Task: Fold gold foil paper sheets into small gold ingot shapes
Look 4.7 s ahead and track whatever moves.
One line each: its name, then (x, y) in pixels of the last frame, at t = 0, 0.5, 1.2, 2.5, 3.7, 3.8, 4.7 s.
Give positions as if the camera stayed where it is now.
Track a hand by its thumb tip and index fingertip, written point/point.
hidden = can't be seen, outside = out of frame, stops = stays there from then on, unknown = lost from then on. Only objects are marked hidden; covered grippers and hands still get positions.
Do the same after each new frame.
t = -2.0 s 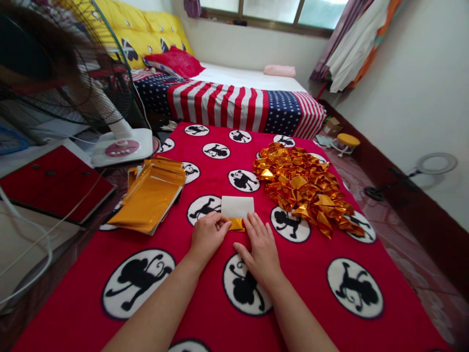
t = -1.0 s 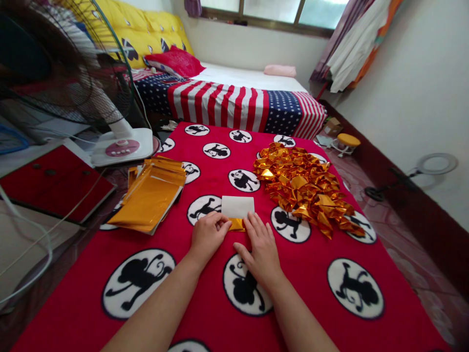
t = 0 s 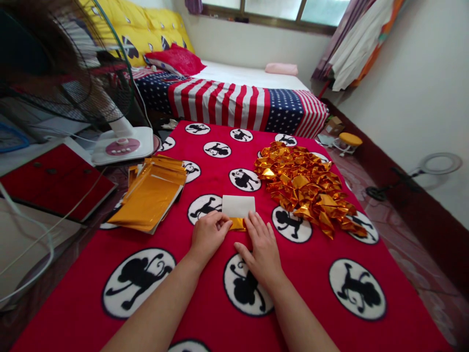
gold foil paper sheet with white back: (238, 212) (238, 212) (238, 212) (241, 216) (239, 208) (241, 206) (256, 210)
left hand: (229, 222)/(229, 224) (229, 222)/(229, 224) (230, 222)/(229, 224) (231, 222)/(222, 202) (245, 226)/(246, 222) (245, 225)/(246, 221) (241, 225)/(234, 238)
right hand: (238, 242)/(244, 218) (239, 242)/(243, 218) (241, 236)/(246, 213) (249, 222)/(259, 203) (250, 221)/(248, 224) (246, 222)/(244, 219) (247, 221)/(250, 235)

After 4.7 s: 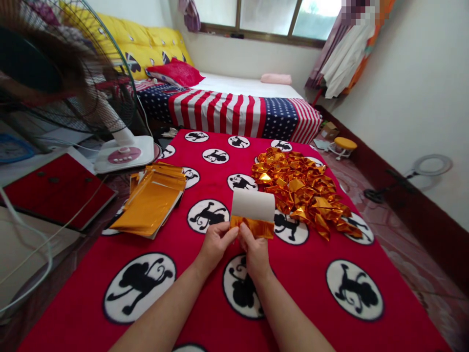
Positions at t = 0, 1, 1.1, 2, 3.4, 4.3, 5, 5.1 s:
gold foil paper sheet with white back: (253, 213) (237, 213) (238, 212) (243, 229) (234, 241) (236, 235) (234, 224) (232, 221)
left hand: (238, 228)/(232, 241) (227, 223)/(226, 232) (223, 219)/(227, 220) (229, 229)/(226, 205) (234, 238)/(233, 225) (233, 234)/(234, 232) (226, 221)/(227, 219) (224, 216)/(224, 213)
right hand: (244, 224)/(247, 238) (245, 229)/(248, 223) (247, 229)/(247, 229) (256, 219)/(259, 213) (245, 238)/(245, 227) (247, 233)/(247, 231) (245, 223)/(246, 220) (243, 219)/(244, 216)

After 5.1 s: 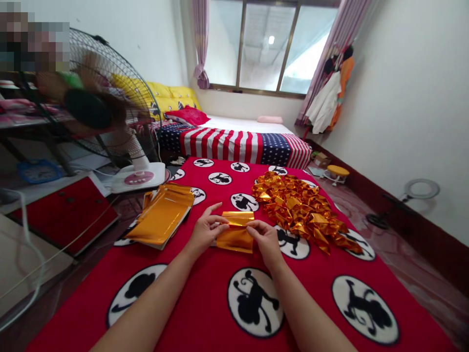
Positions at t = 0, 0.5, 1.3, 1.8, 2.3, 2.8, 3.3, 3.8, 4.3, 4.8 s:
left hand: (230, 226)/(229, 224) (231, 227)/(226, 207) (231, 228)/(232, 230) (230, 227)/(228, 230) (228, 225)/(227, 226) (229, 226)/(224, 223) (228, 226)/(226, 222) (226, 226)/(225, 224) (226, 225)/(226, 226) (231, 228)/(229, 228)

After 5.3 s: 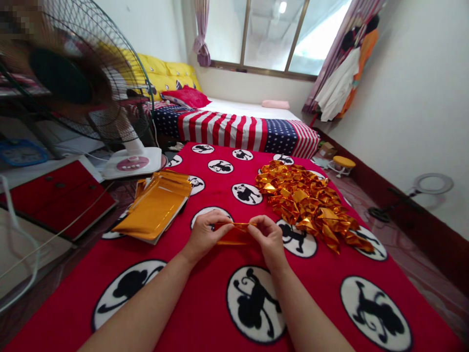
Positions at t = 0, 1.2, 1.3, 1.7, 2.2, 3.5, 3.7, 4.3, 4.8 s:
gold foil paper sheet with white back: (236, 235) (237, 240) (237, 240) (236, 245) (238, 245) (234, 245) (237, 245) (238, 242) (250, 225)
left hand: (234, 225)/(234, 225) (233, 224)/(231, 227) (232, 223)/(230, 227) (236, 228)/(235, 232) (236, 229)/(236, 233) (233, 228)/(233, 231) (233, 229)/(232, 233) (228, 227)/(229, 231) (214, 211)/(214, 212)
right hand: (248, 226)/(250, 225) (247, 228)/(249, 233) (247, 228)/(248, 233) (244, 230)/(245, 235) (242, 230)/(243, 236) (239, 229)/(238, 232) (241, 230)/(241, 234) (246, 229)/(246, 234) (262, 217)/(262, 221)

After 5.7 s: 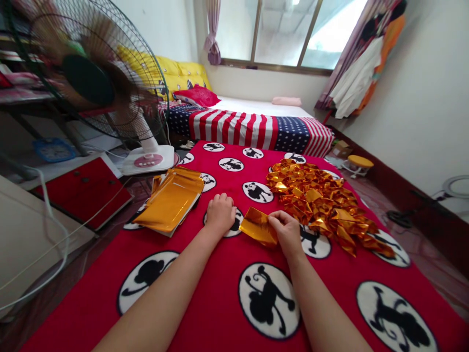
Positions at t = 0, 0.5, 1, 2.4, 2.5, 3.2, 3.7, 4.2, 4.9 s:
gold foil paper sheet with white back: (259, 226) (252, 234) (253, 241) (257, 222) (257, 222) (253, 229) (255, 231) (253, 230) (249, 229)
left hand: (236, 207)/(234, 207) (238, 193)/(257, 210) (255, 223)/(255, 228) (258, 219)/(252, 214) (258, 219)/(254, 214) (259, 222)/(254, 213) (255, 221)/(250, 209) (257, 220)/(251, 209) (251, 219)/(245, 207)
right hand: (269, 217)/(269, 221) (258, 223)/(259, 227) (259, 225)/(258, 228) (264, 217)/(265, 217) (265, 216)/(266, 218) (259, 220)/(261, 223) (257, 221)/(260, 225) (257, 222)/(259, 222) (257, 221)/(262, 228)

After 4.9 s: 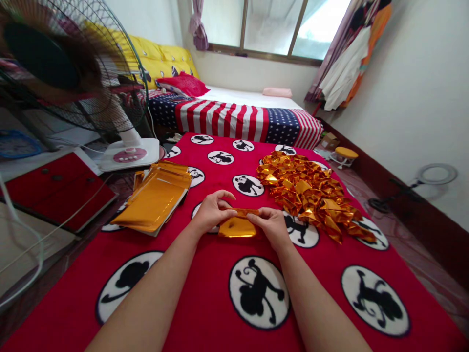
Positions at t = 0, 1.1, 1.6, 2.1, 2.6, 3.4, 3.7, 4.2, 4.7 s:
gold foil paper sheet with white back: (239, 224) (243, 222) (245, 224) (244, 219) (247, 217) (243, 217) stops
left hand: (241, 213)/(235, 201) (247, 213)/(242, 208) (248, 217)/(246, 205) (239, 209)/(236, 200) (240, 207)/(239, 197) (239, 207)/(238, 198) (239, 206)/(236, 198) (239, 205)/(235, 205) (238, 201)/(235, 204)
right hand: (247, 215)/(252, 222) (253, 212)/(256, 218) (248, 215)/(250, 219) (255, 211)/(255, 213) (252, 214)/(257, 202) (251, 212)/(254, 211) (251, 211)/(254, 215) (254, 209)/(254, 215) (255, 209)/(253, 213)

